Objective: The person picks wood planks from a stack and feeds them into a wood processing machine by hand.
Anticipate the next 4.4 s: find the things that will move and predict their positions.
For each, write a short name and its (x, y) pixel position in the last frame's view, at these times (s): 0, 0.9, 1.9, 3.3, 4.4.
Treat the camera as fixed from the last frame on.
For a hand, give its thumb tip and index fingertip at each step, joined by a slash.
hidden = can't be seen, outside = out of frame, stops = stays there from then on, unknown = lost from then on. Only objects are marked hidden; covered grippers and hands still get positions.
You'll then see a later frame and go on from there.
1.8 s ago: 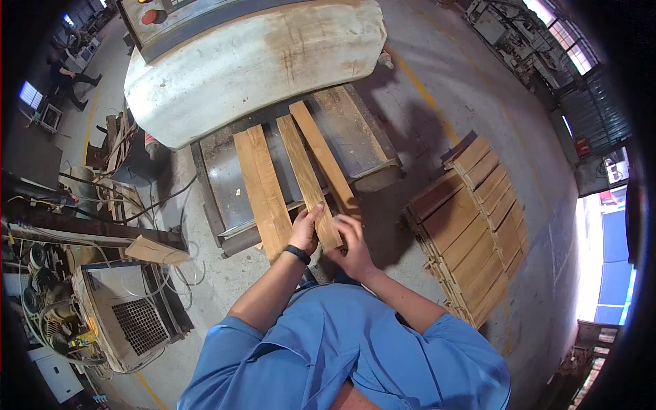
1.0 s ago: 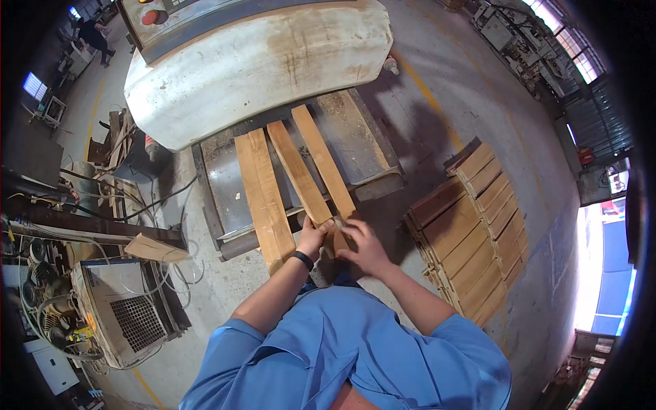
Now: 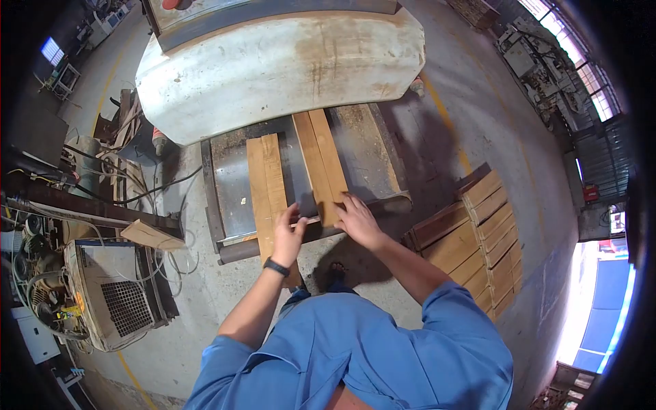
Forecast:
pair of light wood planks: (270, 203) (275, 210) (278, 207) (279, 207) (280, 168)
narrow wood plank: (314, 167) (286, 149) (286, 149) (286, 149) hidden
narrow wood plank: (330, 159) (293, 139) (293, 139) hidden hidden
left hand: (304, 219)/(297, 205) (266, 255)/(261, 256) (278, 248)/(277, 255) (285, 253)/(268, 240) (295, 215)/(297, 198)
right hand: (339, 223)/(335, 204) (296, 231)/(306, 223) (290, 251)/(309, 247) (300, 259)/(304, 249) (398, 295)/(404, 292)

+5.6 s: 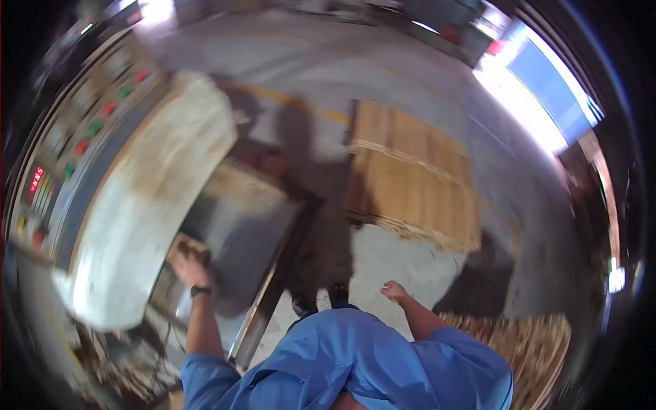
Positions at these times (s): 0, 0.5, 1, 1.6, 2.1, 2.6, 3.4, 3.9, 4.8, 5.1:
light tan wood plank: hidden (546, 383) (546, 383) (546, 383) (545, 383) (546, 381) (545, 383) (547, 379) (543, 345) (477, 316)
brown grained wood plank: hidden hidden (540, 403) (540, 403) (546, 398) (546, 396) (546, 396) (548, 392) (552, 363) (503, 337)
pale smooth wood plank: hidden hidden outside outside outside outside (538, 409) (541, 400) (554, 369) (514, 338)
left hand: (198, 255)/(191, 249) (347, 276)/(353, 263) (438, 366)/(444, 360) (520, 383)/(513, 390) (539, 396)/(532, 404) (543, 392)/(536, 397) (542, 391)/(537, 395) (542, 388)/(539, 389) (531, 384)/(533, 363) (479, 369)/(477, 347)
right hand: (380, 291)/(385, 283) (386, 339)/(391, 334) (423, 403)/(424, 400) outside outside outside outside (536, 408)/(531, 404) (528, 395)/(528, 380) (495, 367)/(490, 348)

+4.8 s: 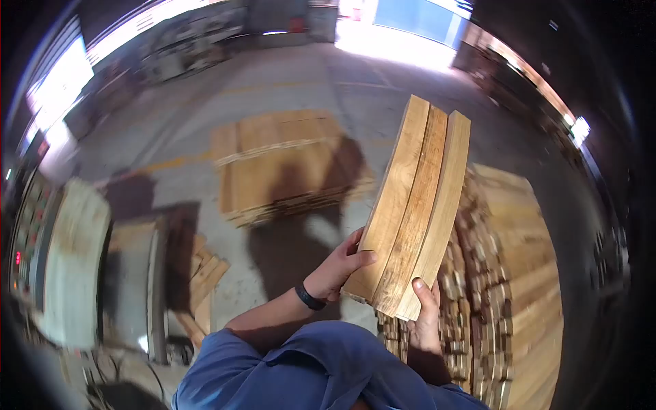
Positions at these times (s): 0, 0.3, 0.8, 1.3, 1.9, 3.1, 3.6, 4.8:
light tan wood plank: (392, 200) (227, 215) (142, 290) (133, 287) (134, 291) (140, 299) (140, 299) (125, 306)
brown grained wood plank: (417, 208) (229, 213) (142, 279) (134, 274) (134, 278) (140, 286) (132, 265) (104, 264)
pale smooth wood plank: (442, 215) (240, 207) (134, 266) (119, 247) (115, 244) (93, 246) stops
left hand: (377, 257)/(380, 229) (220, 256)/(230, 241) (152, 301)/(159, 293) (146, 293)/(152, 290) (150, 294)/(155, 292) (156, 301)/(163, 307) (156, 302)/(164, 306) (139, 314)/(137, 301)
right hand: (419, 280)/(420, 261) (267, 255)/(268, 240) (162, 276)/(164, 279) (155, 262)/(148, 249) (163, 249)/(150, 248) (157, 287)/(163, 288) (153, 256)/(157, 263) (142, 274)/(139, 271)

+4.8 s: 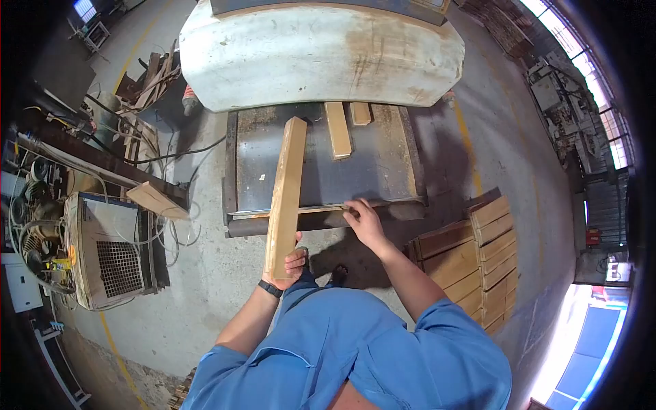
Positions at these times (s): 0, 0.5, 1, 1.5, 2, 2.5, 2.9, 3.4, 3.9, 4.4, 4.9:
light tan wood plank: (286, 197) (305, 197) (321, 199) (301, 188) (310, 185) (299, 133) (304, 114) hidden hidden hidden hidden
left hand: (281, 239)/(300, 236) (297, 234)/(321, 238) (318, 246)/(323, 240) (306, 252)/(291, 238) (310, 261)/(316, 232) (293, 165)/(299, 150) (300, 137)/(302, 125) (331, 129)/(336, 117) (416, 323)/(427, 321) outside outside
right hand: (346, 215)/(347, 203) (383, 265)/(384, 256) (399, 285)/(402, 276) (402, 287)/(405, 278) (402, 289)/(405, 280) (388, 294)/(392, 292) (371, 304)/(375, 300) (400, 270)/(404, 264) unknown

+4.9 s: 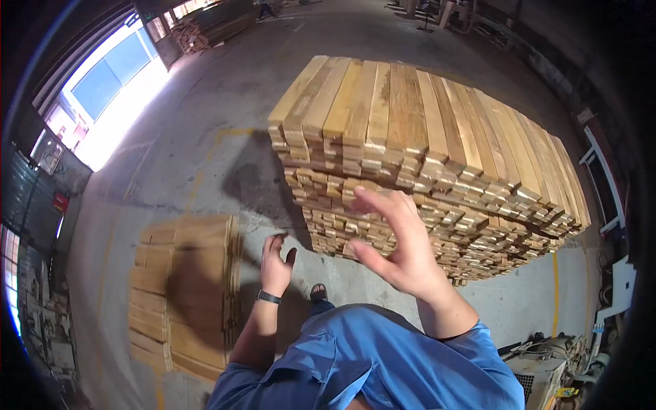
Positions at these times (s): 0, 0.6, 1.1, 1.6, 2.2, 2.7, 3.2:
bunch of three wood planks: (312, 97) (311, 92) (313, 90) (308, 84) (296, 110) (303, 120) (295, 136)
left hand: (293, 252)/(286, 235) (296, 139)/(286, 107) (289, 134)/(288, 106) (278, 114)/(275, 95) (245, 136)/(251, 125) (257, 130)/(269, 134) (266, 176)/(271, 170)
right hand: (356, 246)/(360, 190) (322, 132)/(322, 111) (319, 126)/(318, 110) (299, 109)/(304, 100) (285, 137)/(295, 129) (296, 138)/(299, 139) (312, 164)/(312, 160)

